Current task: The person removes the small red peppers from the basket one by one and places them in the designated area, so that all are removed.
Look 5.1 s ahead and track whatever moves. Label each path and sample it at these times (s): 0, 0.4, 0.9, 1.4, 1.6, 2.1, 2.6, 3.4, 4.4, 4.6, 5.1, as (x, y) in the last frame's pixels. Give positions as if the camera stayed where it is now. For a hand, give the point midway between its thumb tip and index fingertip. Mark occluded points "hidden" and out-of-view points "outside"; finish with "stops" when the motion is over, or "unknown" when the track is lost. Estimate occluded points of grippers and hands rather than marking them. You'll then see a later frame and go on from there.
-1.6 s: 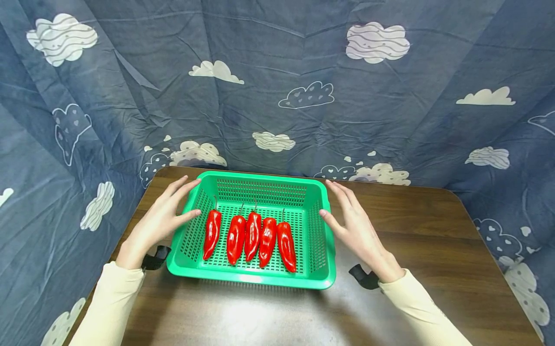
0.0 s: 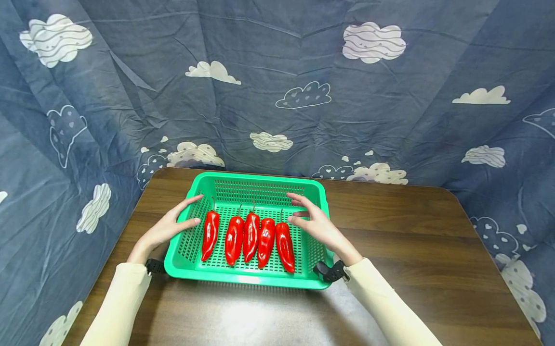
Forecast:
small red pepper: (284, 247) (284, 247) (284, 247) (284, 247) (284, 247) (285, 249) (283, 246) (283, 234) (297, 224) (305, 224) (321, 225)
right hand: (296, 205) (291, 210) (288, 217) (287, 224) (287, 226) (286, 232) (286, 230) (287, 216) (303, 207) (310, 206) (327, 207)

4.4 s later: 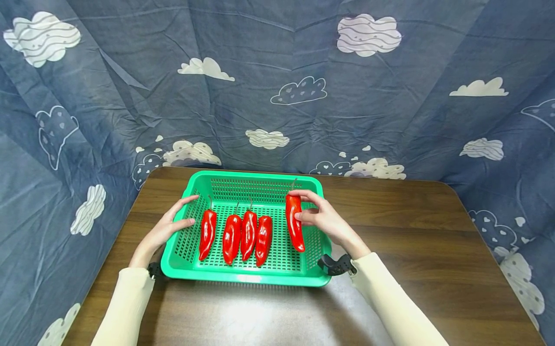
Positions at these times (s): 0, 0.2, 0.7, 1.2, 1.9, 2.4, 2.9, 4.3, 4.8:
small red pepper: (294, 222) (302, 221) (318, 222) (331, 221) (342, 225) (342, 232) (343, 239) stops
right hand: (300, 204) (307, 203) (324, 204) (337, 202) (348, 207) (349, 215) (349, 222) stops

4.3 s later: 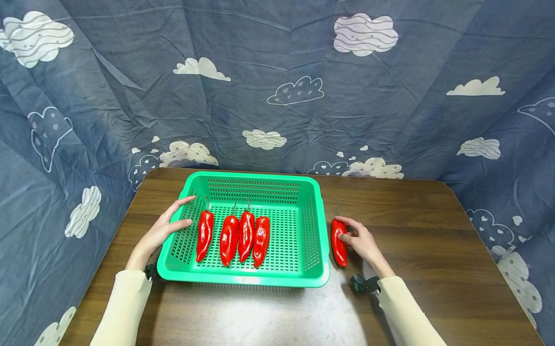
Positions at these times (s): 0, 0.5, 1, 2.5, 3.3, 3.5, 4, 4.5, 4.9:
right hand: (345, 226) (348, 224) (352, 216) (305, 203) (280, 209) (277, 211) (273, 217) (267, 224) (265, 226)

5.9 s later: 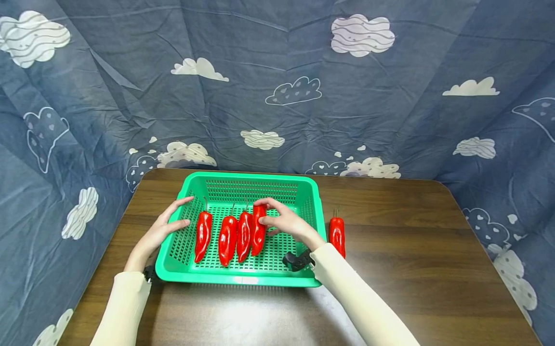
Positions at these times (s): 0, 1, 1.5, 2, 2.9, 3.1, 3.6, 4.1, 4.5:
small red pepper: (258, 230) (276, 219) (290, 215) (307, 215) (333, 221) (337, 223) (347, 229) (353, 236) (354, 238)
right hand: (265, 212) (280, 200) (294, 197) (311, 197) (338, 203) (343, 204) (354, 212) (359, 218) (360, 221)

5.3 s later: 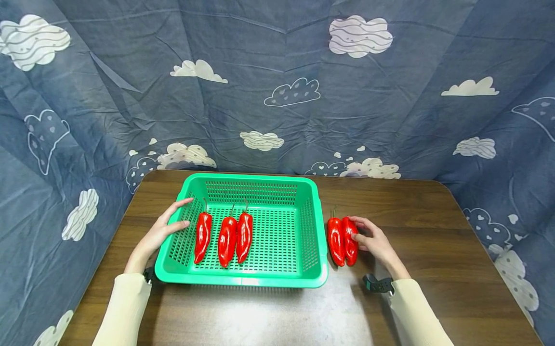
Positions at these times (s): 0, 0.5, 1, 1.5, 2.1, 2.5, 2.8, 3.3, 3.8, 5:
right hand: (358, 225) (361, 217) (351, 209) (333, 201) (299, 201) (278, 206) (268, 208) (260, 213) (256, 219) (252, 223)

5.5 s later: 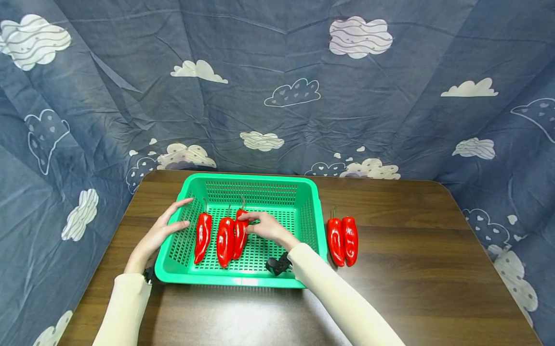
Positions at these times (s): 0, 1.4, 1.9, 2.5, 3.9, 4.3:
small red pepper: (240, 234) (245, 224) (253, 216) (263, 213) (315, 211) (325, 213)
right hand: (251, 225) (251, 216) (256, 208) (268, 204) (321, 200) (332, 202)

